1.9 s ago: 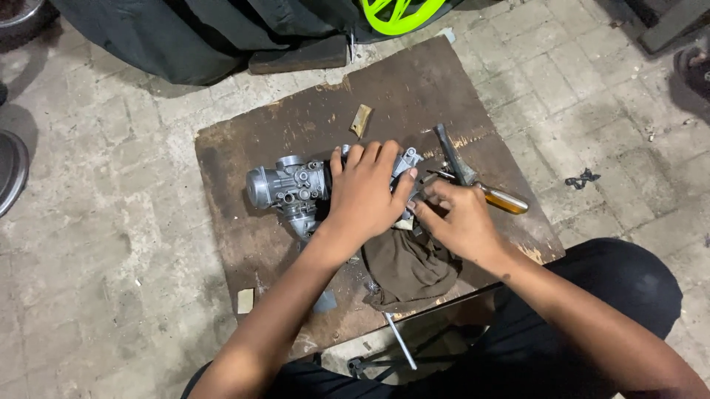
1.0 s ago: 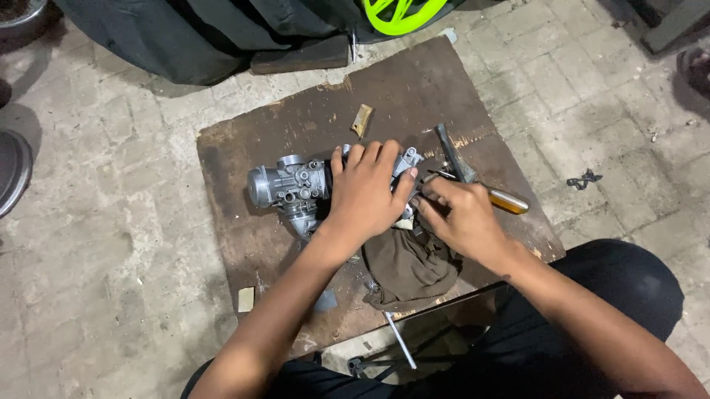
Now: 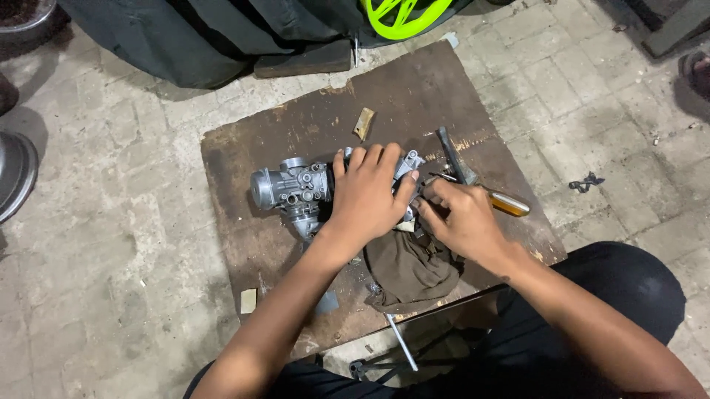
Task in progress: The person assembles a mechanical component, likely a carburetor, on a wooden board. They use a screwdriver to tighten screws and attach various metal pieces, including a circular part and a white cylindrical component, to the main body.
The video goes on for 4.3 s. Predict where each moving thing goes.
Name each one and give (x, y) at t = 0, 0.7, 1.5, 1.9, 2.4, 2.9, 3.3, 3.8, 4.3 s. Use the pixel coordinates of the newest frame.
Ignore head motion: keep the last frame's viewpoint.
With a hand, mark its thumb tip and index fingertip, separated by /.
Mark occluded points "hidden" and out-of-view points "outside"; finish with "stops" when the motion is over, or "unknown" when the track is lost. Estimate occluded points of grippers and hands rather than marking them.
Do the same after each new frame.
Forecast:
left hand: (409, 175)/(399, 159) (407, 176)/(397, 158) (389, 207)/(387, 170) (396, 211)/(382, 179) (390, 201)/(377, 172) (376, 196)/(358, 176) (370, 198)/(387, 162) (391, 194)/(395, 145) (371, 176)/(380, 144)
right hand: (422, 201)/(428, 200) (423, 204)/(426, 199) (430, 200)/(425, 197) stops

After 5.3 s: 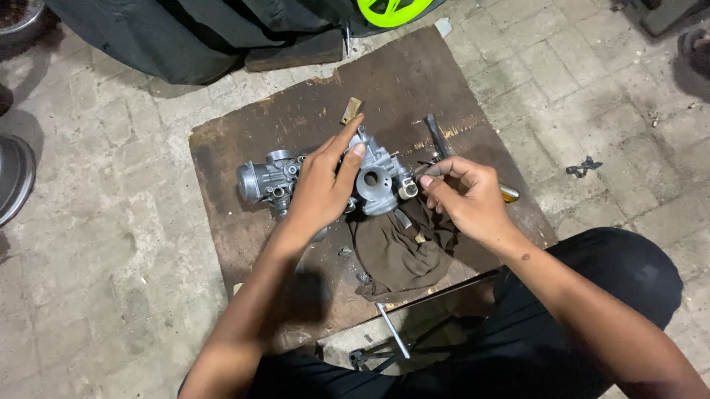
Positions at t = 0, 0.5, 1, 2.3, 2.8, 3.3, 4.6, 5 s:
silver carburetor with round cap and white fitting: (375, 175) (369, 161) (369, 160) (385, 211) (394, 210) (394, 207) (391, 202) (388, 204)
small folded gray sandpaper piece: (427, 173) (427, 173) (425, 171) (410, 199) (416, 188) (410, 188) (420, 206) (418, 215)
left hand: (357, 147)/(362, 116) (346, 127)/(350, 102) (345, 126)/(354, 100) (378, 164)/(383, 147) (395, 158)/(402, 146) (390, 151)/(390, 127) (383, 238)/(399, 163) (377, 244)/(396, 171)
right hand: (428, 180)/(425, 180) (427, 182)/(425, 179) (429, 173)/(429, 171) (409, 204)/(413, 201) (419, 198)/(413, 184) (417, 193)/(422, 190) (416, 217)/(431, 233) (419, 225)/(431, 244)

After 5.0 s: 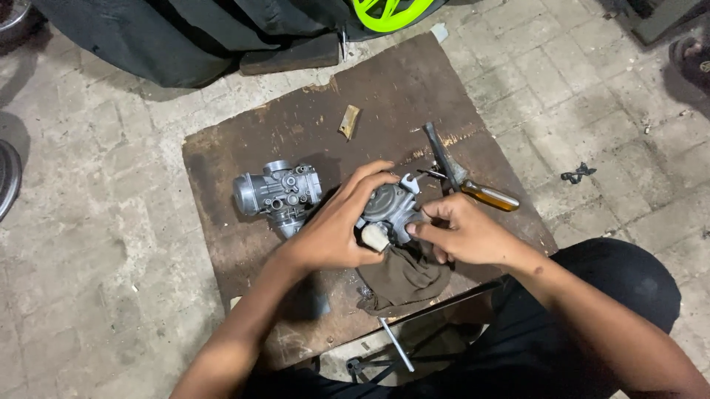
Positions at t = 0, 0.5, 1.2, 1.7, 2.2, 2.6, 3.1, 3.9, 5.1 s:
small folded gray sandpaper piece: (416, 222) (411, 219) (411, 219) (409, 227) (421, 225) (427, 198) (413, 201) (413, 200) hidden
right hand: (417, 232)/(429, 250) (408, 219)/(428, 246) (406, 224)/(417, 246) (408, 235)/(411, 247) (421, 234)/(425, 239) (433, 202)/(429, 199) (418, 208)/(421, 210) (411, 205)/(411, 197) (409, 198)/(409, 197)

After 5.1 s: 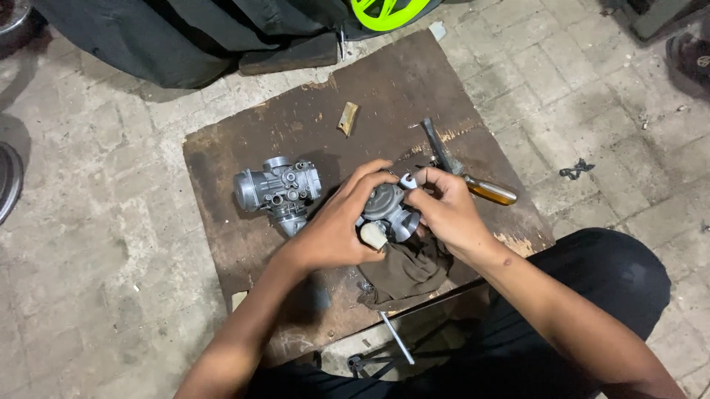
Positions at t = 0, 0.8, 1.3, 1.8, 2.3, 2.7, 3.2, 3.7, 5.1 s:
silver carburetor with round cap and white fitting: (386, 209) (384, 209) (384, 210) (392, 222) (401, 232) (404, 232) (404, 228) (399, 223) (392, 220)
small folded gray sandpaper piece: hidden hidden (411, 195) (433, 208) (441, 224) (438, 239) (436, 234) (429, 233) (424, 235)
left hand: (377, 247)/(395, 179) (376, 248)/(394, 179) (378, 249)/(394, 179) (393, 267)/(409, 198) (407, 278)/(421, 210) (401, 274)/(424, 215) (401, 269)/(424, 210) (400, 270)/(416, 201) (405, 273)/(409, 196)
right hand: (405, 193)/(405, 193) (407, 197)/(408, 197) (414, 202)/(419, 210) (436, 218)/(434, 215) (439, 231)/(442, 232) (438, 252)/(437, 246) (439, 246)/(442, 243) (433, 248)/(434, 238) (425, 243)/(423, 233)

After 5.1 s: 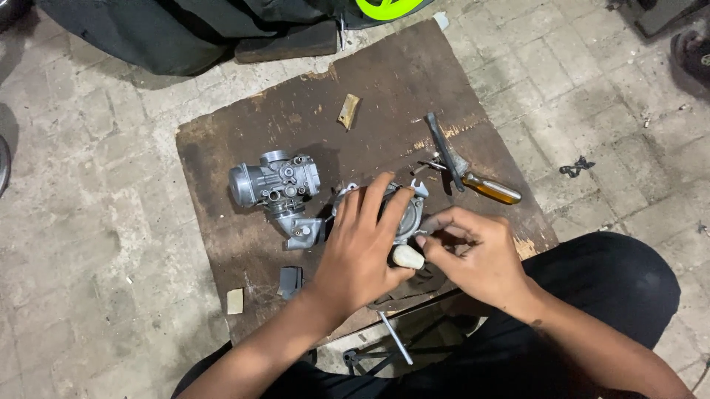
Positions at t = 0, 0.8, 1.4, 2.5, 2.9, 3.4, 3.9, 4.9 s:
silver carburetor with round cap and white fitting: (392, 216) (397, 224) (396, 225) (400, 228) (399, 227) (404, 225) (402, 218) (398, 218)
small folded gray sandpaper piece: (425, 233) (433, 225) (434, 222) (440, 231) (447, 224) (443, 228) (437, 229) (427, 240)
left hand: (404, 271)/(410, 193) (410, 275)/(419, 200) (410, 278)/(422, 202) (405, 279)/(425, 207) (405, 277)/(423, 205) (398, 276)/(428, 206) (400, 273)/(421, 196) (401, 271)/(419, 197)
right hand: (425, 241)/(423, 231) (433, 234)/(428, 220) (432, 226)/(429, 220) (441, 239)/(439, 228) (448, 231)/(441, 227) (441, 235)/(441, 235) (444, 225)/(443, 233) (436, 241)/(435, 248)

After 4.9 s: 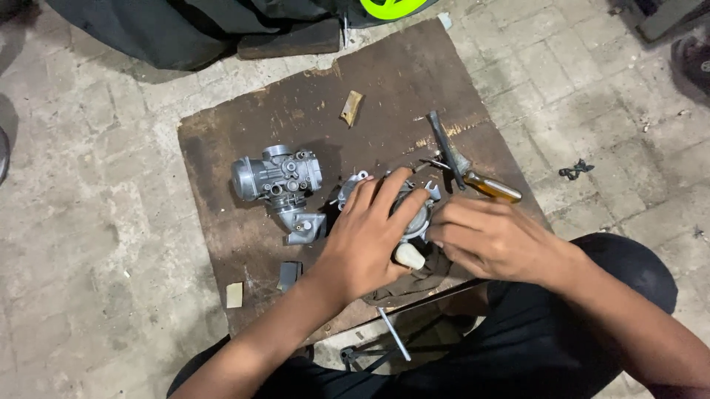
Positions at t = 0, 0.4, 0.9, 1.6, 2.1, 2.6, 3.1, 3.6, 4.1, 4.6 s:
small folded gray sandpaper piece: (429, 236) (435, 219) (433, 223) (434, 225) (436, 220) (464, 197) (445, 222) (437, 232) (434, 193) (432, 192)
left hand: (402, 267)/(423, 193) (406, 269)/(421, 191) (407, 269)/(423, 191) (408, 270)/(422, 190) (407, 268)/(421, 189) (407, 269)/(418, 185) (414, 274)/(427, 200) (406, 272)/(427, 196) (398, 246)/(403, 169) (392, 246)/(407, 169)
right hand: (439, 238)/(438, 244) (451, 216)/(456, 225) (463, 214)/(452, 230) (453, 219)/(442, 228) (451, 213)/(448, 224) (472, 191)/(468, 199) (450, 222)/(443, 225) (448, 228)/(438, 233) (437, 197)/(435, 196) (437, 193)/(431, 193)

